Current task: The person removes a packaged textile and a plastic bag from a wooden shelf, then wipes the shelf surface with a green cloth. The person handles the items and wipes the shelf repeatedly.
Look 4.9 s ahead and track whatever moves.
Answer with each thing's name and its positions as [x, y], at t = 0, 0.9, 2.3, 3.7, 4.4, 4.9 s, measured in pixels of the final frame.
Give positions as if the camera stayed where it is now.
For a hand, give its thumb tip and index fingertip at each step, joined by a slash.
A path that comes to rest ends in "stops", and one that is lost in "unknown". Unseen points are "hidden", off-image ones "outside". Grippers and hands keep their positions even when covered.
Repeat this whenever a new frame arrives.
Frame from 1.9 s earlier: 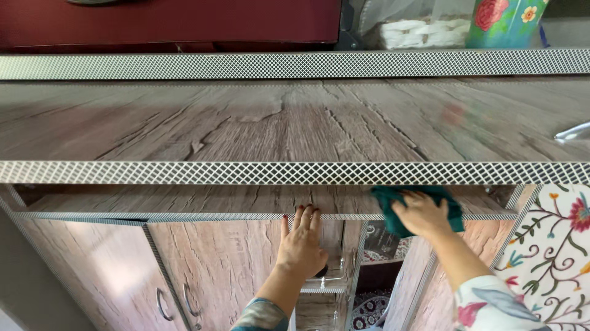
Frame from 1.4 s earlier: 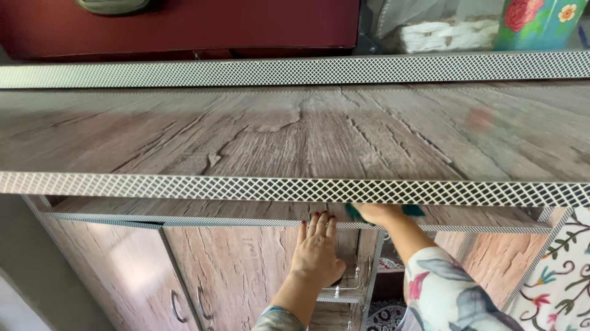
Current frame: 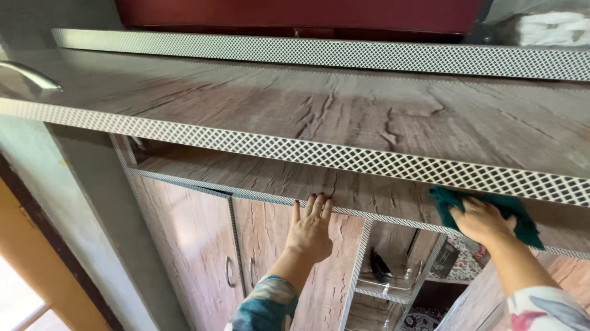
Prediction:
green cloth: [485, 212] [415, 205] [336, 203] [166, 176] [164, 192] [220, 206]
left hand: [322, 236]/[327, 196] [268, 230]/[276, 191] [226, 221]/[232, 185] [138, 221]/[128, 187] [113, 218]/[103, 183] [114, 220]/[112, 183]
right hand: [452, 209]/[465, 194] [384, 200]/[402, 187] [314, 197]/[331, 186] [150, 185]/[147, 175] [152, 201]/[151, 184] [213, 216]/[209, 198]

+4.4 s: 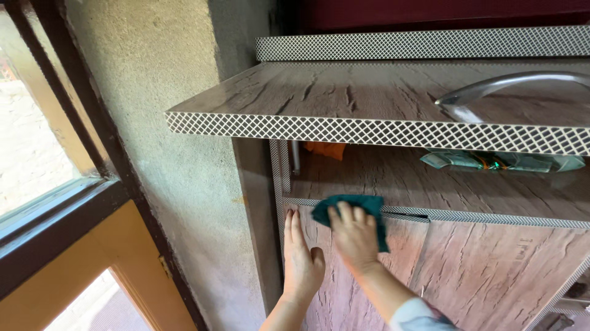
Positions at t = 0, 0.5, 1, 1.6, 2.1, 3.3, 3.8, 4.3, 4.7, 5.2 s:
green cloth: [352, 213] [434, 224] [476, 223] [515, 226] [585, 237] outside outside outside outside outside
left hand: [310, 250]/[293, 210] [316, 252]/[307, 210] [383, 263]/[379, 217] [488, 267]/[486, 222] [540, 267]/[540, 223] [542, 252]/[540, 212] [547, 254]/[544, 214] [542, 255]/[544, 214] [563, 258]/[558, 220] outside
right hand: [337, 224]/[332, 206] [423, 235]/[413, 215] [468, 236]/[456, 218] [504, 248]/[492, 227] [577, 260]/[572, 230] outside outside outside outside outside

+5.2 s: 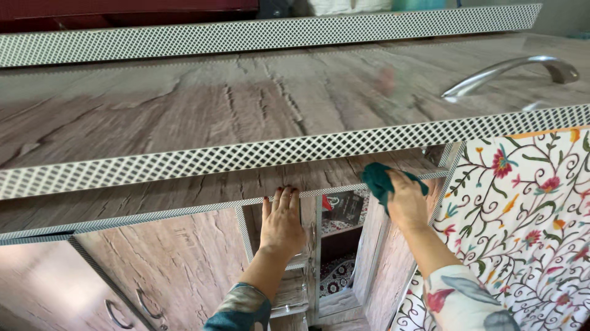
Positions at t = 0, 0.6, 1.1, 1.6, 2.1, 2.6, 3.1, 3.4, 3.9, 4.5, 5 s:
green cloth: [389, 182] [418, 182] [368, 191] [380, 191] [431, 191] [434, 184] [383, 184] [401, 180] [363, 180] [291, 189] [212, 198]
left hand: [302, 226]/[292, 190] [336, 216]/[337, 181] [339, 216]/[338, 185] [340, 217]/[339, 192] [339, 221]/[340, 206] [341, 217]/[339, 186] [318, 218]/[324, 183] [269, 227]/[268, 189] [234, 232]/[235, 194] [178, 239]/[181, 198] [138, 247]/[137, 204]
right hand: [389, 190]/[387, 169] [416, 190]/[415, 168] [369, 206]/[362, 183] [381, 205]/[371, 195] [414, 193]/[414, 194] [424, 180]/[420, 179] [382, 187]/[374, 174] [395, 179]/[388, 167] [356, 180]/[353, 168] [289, 191]/[282, 180] [205, 202]/[197, 190]

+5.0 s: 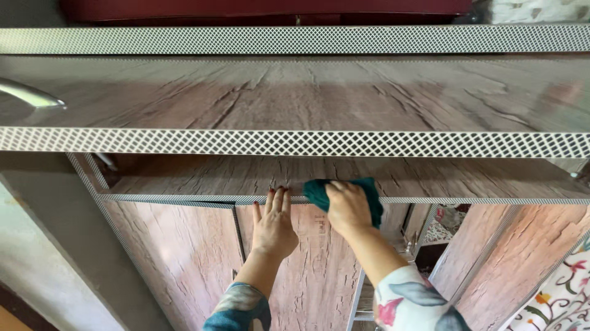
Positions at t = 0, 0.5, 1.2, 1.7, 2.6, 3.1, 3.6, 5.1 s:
green cloth: [345, 195] [397, 197] [396, 193] [370, 200] [329, 201] [253, 200] [154, 200] [96, 148]
left hand: [283, 229]/[282, 190] [284, 230]/[285, 190] [290, 230]/[287, 188] [289, 232]/[287, 192] [185, 237]/[190, 195] [158, 236]/[164, 195] [116, 226]/[97, 189] [36, 181]/[34, 161]
right hand: [339, 197]/[331, 186] [386, 198]/[386, 185] [383, 193]/[379, 180] [368, 201]/[360, 184] [312, 199]/[316, 184] [247, 203]/[244, 187] [136, 215]/[123, 199] [95, 168]/[92, 144]

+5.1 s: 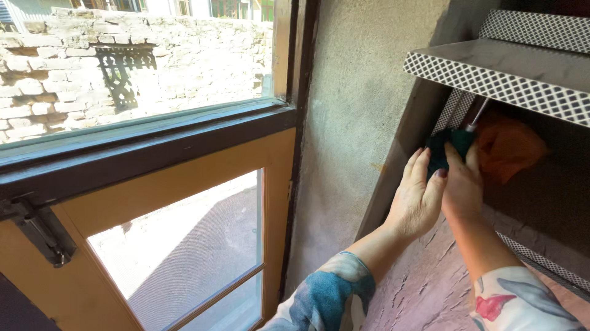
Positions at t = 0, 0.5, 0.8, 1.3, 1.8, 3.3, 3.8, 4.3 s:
green cloth: [448, 149] [448, 146] [435, 143] [426, 157] [430, 171] [432, 174] [437, 165] [433, 183]
left hand: [440, 173]/[425, 147] [438, 181]/[427, 155] [415, 180]/[408, 156] [406, 181]/[401, 160] [408, 182]/[408, 164] [413, 187]/[413, 165] [417, 186]/[415, 163] [420, 197]/[416, 175]
right hand: [432, 167]/[445, 143] [437, 162]/[445, 135] [433, 170]/[426, 143] [422, 180]/[421, 159] [418, 196]/[432, 166] [415, 198]/[424, 170] [437, 190]/[439, 161] [440, 196]/[429, 171]

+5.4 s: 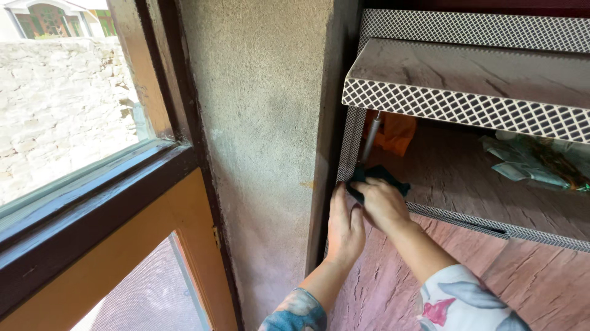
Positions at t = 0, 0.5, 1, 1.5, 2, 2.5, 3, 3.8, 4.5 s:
green cloth: [378, 181] [405, 185] [477, 192] [421, 191] [399, 186] [405, 188] [475, 200] [423, 194] [398, 180]
left hand: [355, 206]/[341, 180] [368, 202]/[357, 182] [367, 201]/[359, 183] [384, 208]/[371, 185] [373, 219]/[371, 186] [373, 221]/[371, 189] [372, 221]/[370, 187] [370, 222]/[367, 189] [381, 235]/[374, 196]
right hand: [369, 198]/[353, 182] [387, 196]/[382, 179] [446, 199]/[447, 184] [408, 204]/[404, 187] [386, 191]/[381, 181] [387, 196]/[385, 187] [443, 197]/[446, 190] [406, 211]/[401, 194] [392, 197]/[385, 188]

